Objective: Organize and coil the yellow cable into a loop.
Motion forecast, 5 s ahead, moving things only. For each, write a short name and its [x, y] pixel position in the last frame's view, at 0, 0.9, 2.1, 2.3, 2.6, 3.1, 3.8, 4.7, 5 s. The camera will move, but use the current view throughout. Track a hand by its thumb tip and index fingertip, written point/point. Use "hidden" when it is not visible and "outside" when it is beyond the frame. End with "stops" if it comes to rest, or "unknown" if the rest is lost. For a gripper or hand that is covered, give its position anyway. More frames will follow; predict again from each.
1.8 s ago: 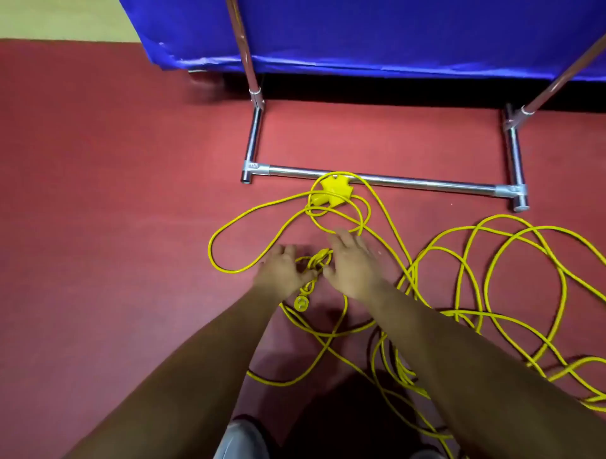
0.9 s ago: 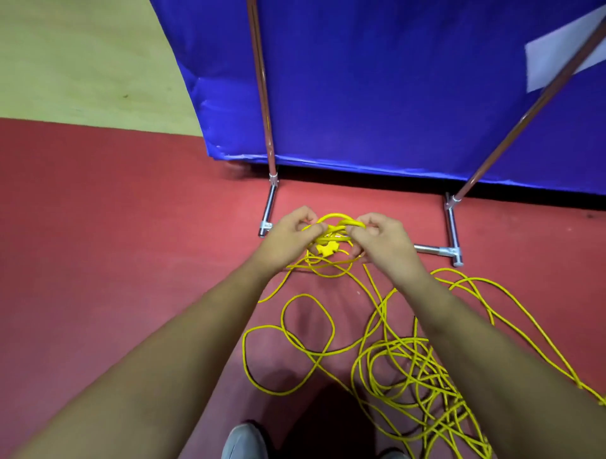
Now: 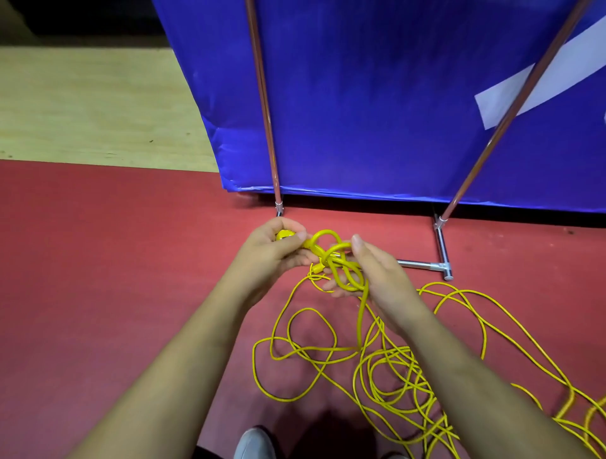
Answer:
yellow extension cable: [333, 259] [320, 289] [317, 272] [310, 275] [311, 273] [328, 272] [321, 264] [316, 260] [306, 256]
left hand: [303, 233]/[303, 234] [314, 279]/[331, 239] [308, 247]/[315, 249] [320, 252]/[315, 250] [316, 258]/[313, 245] [307, 239]/[319, 233] [295, 226]/[291, 231] [309, 241]/[292, 230] [277, 221]/[277, 225]
right hand: [349, 241]/[330, 252] [326, 246]/[320, 229] [316, 271]/[336, 248] [312, 274]/[310, 245] [322, 269]/[311, 247] [331, 256]/[340, 248] [341, 243]/[345, 240] [336, 244]/[320, 238] [322, 261]/[318, 270]

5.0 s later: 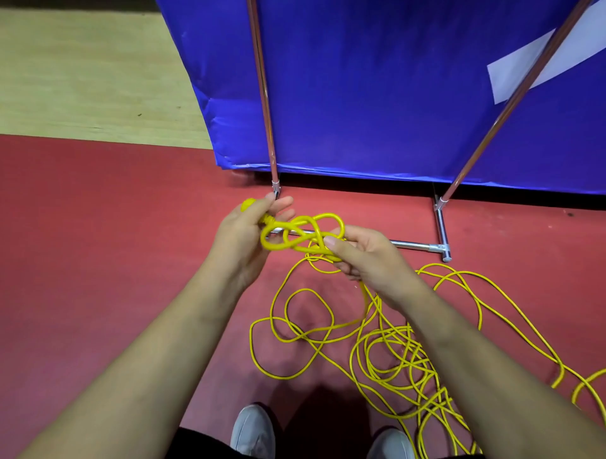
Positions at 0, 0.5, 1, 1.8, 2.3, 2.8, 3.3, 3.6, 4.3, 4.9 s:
yellow extension cable: [308, 235] [322, 241] [322, 236] [307, 232] [320, 253] [311, 256] [317, 251] [312, 245] [313, 248] [303, 223]
left hand: [276, 196]/[276, 201] [277, 214]/[270, 206] [308, 220]/[301, 230] [284, 205]/[285, 205] [308, 223]/[300, 224] [276, 221]/[282, 228] [301, 219]/[297, 225] [289, 212]/[284, 212] [302, 232]/[304, 241] [290, 219]/[293, 218]
right hand: [325, 239]/[321, 249] [344, 242]/[343, 246] [341, 237]/[331, 230] [337, 230]/[327, 248] [324, 237]/[320, 242] [363, 218]/[359, 222] [342, 239]/[350, 261] [327, 256]/[336, 268] [321, 244]/[325, 242] [335, 239]/[333, 245]

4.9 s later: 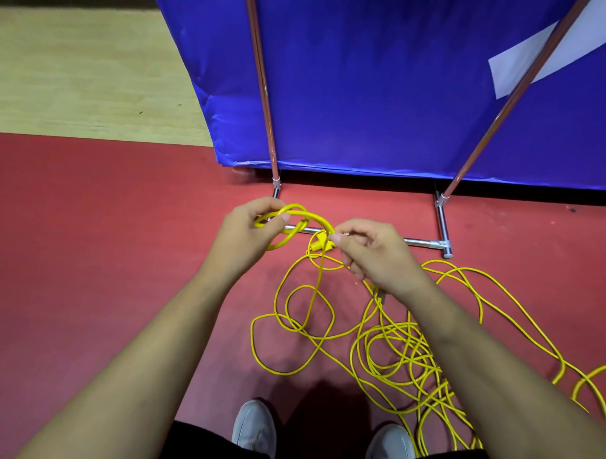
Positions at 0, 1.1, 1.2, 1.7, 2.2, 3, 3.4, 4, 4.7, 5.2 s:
yellow extension cable: [301, 220] [318, 263] [317, 263] [313, 242] [324, 263] [328, 296] [315, 239] [326, 217] [338, 222] [334, 202]
left hand: [288, 215]/[291, 214] [294, 232]/[289, 249] [307, 253]/[302, 255] [267, 209]/[272, 222] [308, 251]/[308, 229] [278, 260]/[287, 235] [303, 238]/[289, 242] [278, 212]/[283, 217] [311, 238]/[318, 256] [277, 213]/[293, 225]
right hand: [334, 235]/[331, 241] [333, 256]/[336, 252] [326, 266]/[330, 263] [329, 249]/[324, 228] [334, 252]/[336, 245] [382, 244]/[383, 248] [325, 254]/[321, 262] [371, 256]/[375, 258] [363, 226]/[360, 229] [388, 225]/[389, 228]

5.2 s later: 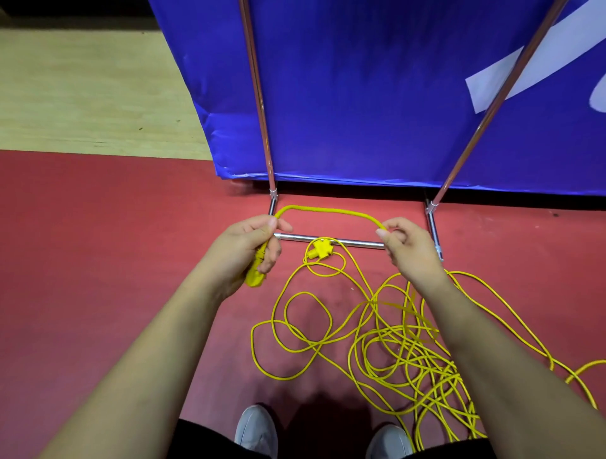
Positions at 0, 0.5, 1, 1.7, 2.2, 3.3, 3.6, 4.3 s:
yellow extension cable: [328, 210] [318, 209] [309, 215] [309, 249] [304, 238] [300, 272] [299, 259] [317, 253]
left hand: [276, 221]/[290, 231] [254, 215]/[266, 226] [249, 207]/[266, 216] [304, 244]/[311, 262] [279, 236]/[284, 247] [290, 261]/[297, 274] [296, 249]/[295, 259] [313, 257]/[315, 282]
right hand: [378, 231]/[379, 233] [382, 243]/[380, 246] [367, 256]/[374, 267] [322, 248]/[311, 251] [345, 245]/[342, 251] [330, 255]/[329, 264] [307, 259]/[322, 267] [313, 254]/[317, 258]

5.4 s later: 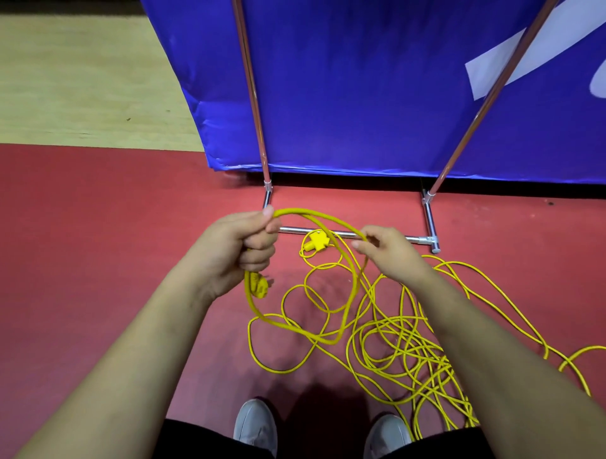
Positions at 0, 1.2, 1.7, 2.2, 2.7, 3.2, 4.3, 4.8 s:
yellow extension cable: [317, 220] [287, 260] [301, 233] [287, 264] [291, 241] [293, 250] [231, 231] [279, 226]
left hand: [272, 209]/[269, 228] [283, 245]/[283, 262] [284, 229]/[284, 243] [289, 253]/[295, 266] [276, 248]/[279, 259] [297, 236]/[309, 261] [240, 203]/[246, 214] [259, 224]/[251, 228]
right hand: [353, 244]/[364, 253] [346, 236]/[340, 235] [313, 248]/[321, 249] [316, 259]/[317, 259] [346, 248]/[337, 249] [310, 247]/[308, 249] [340, 283]/[348, 290] [336, 249]/[338, 253]

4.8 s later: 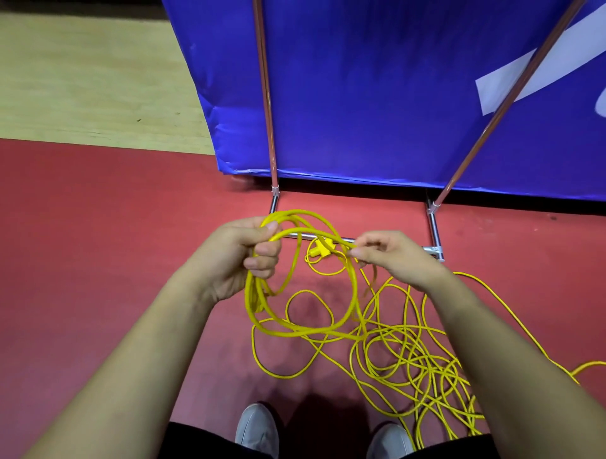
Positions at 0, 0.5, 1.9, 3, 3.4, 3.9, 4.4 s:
yellow extension cable: [297, 231] [288, 277] [307, 230] [305, 245] [278, 262] [285, 278] [274, 250]
left hand: [280, 228]/[273, 232] [302, 264]/[309, 273] [298, 232]/[299, 245] [306, 247]/[314, 256] [291, 250]/[301, 259] [300, 266]/[311, 278] [278, 251]/[284, 258]
right hand: [351, 255]/[353, 260] [323, 260]/[318, 259] [350, 244]/[353, 248] [320, 242]/[325, 245] [355, 250]/[350, 253] [307, 263]/[305, 266] [358, 263]/[352, 265]

